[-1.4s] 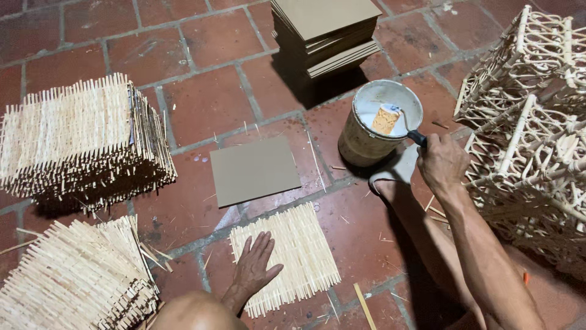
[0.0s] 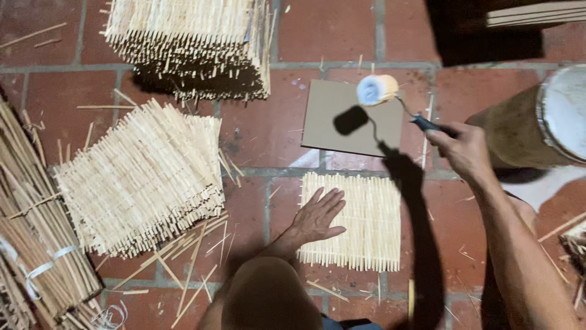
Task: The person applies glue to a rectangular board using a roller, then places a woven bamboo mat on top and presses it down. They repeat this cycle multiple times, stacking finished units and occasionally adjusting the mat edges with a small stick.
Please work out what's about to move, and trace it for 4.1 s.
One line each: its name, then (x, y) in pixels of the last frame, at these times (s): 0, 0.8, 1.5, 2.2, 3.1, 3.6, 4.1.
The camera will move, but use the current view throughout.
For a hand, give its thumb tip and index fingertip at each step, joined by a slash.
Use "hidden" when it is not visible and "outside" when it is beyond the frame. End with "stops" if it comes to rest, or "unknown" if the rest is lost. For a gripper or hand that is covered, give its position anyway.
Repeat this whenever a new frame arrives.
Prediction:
small paint roller with black handle: (381, 90) (344, 111) (374, 131) (392, 134) (328, 96) (392, 104) (368, 126)
right hand: (434, 135)/(435, 129) (397, 112)/(400, 107) (422, 134)/(422, 129) (442, 141)/(443, 134) (383, 104)/(385, 99) (391, 154)/(398, 153) (367, 169)/(376, 169)

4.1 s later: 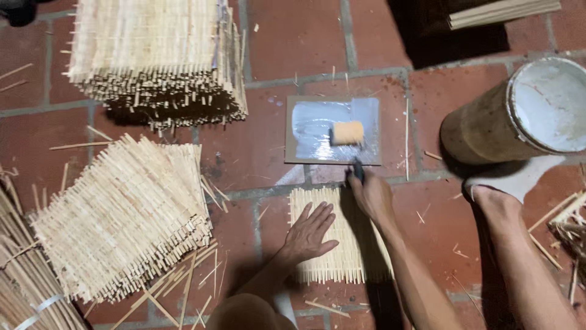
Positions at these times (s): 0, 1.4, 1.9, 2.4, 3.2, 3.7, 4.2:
small paint roller with black handle: (348, 134) (302, 94) (367, 101) (376, 139) (297, 161) (309, 123) (306, 73)
right hand: (353, 177)/(361, 175) (336, 120)/(341, 117) (410, 93)/(415, 94) (377, 188)/(385, 184) (350, 153)/(344, 144) (319, 174)/(325, 171) (310, 115)/(313, 121)

